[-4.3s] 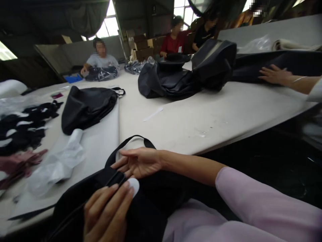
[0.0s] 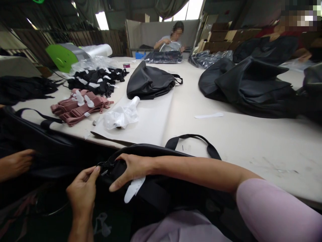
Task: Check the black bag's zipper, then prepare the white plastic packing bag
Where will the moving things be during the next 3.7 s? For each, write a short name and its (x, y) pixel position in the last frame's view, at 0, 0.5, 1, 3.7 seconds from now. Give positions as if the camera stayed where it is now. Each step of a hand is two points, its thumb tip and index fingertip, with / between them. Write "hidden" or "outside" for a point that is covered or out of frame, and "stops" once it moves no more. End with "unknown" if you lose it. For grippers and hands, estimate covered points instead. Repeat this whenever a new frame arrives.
black leather bag: (158, 182) (162, 176) (166, 187) (164, 196)
black strap with white tag: (138, 185) (145, 159) (144, 152) hidden
left hand: (100, 166)/(97, 166) (149, 194)/(144, 181) unknown
right hand: (113, 191)/(114, 169) (147, 164)/(148, 159) (163, 160)/(159, 160) (174, 215)/(163, 212)

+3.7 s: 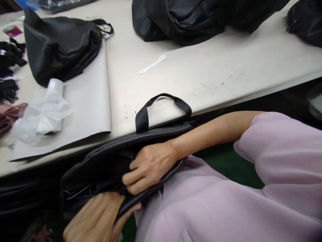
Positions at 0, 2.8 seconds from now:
black leather bag: (123, 175) (125, 165)
left hand: (129, 204)/(128, 203) (81, 152)/(85, 151)
right hand: (135, 183)/(130, 185) (133, 164)/(126, 171)

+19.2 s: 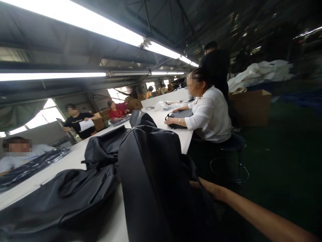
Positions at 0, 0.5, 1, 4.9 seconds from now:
black leather bag: (161, 188) (153, 170) (116, 130) hidden
black leather bag: (58, 205) (58, 205) (58, 205) (135, 187)
right hand: (187, 183)/(184, 183) (179, 161)/(178, 162) (129, 126)/(129, 125) (165, 154)/(164, 156)

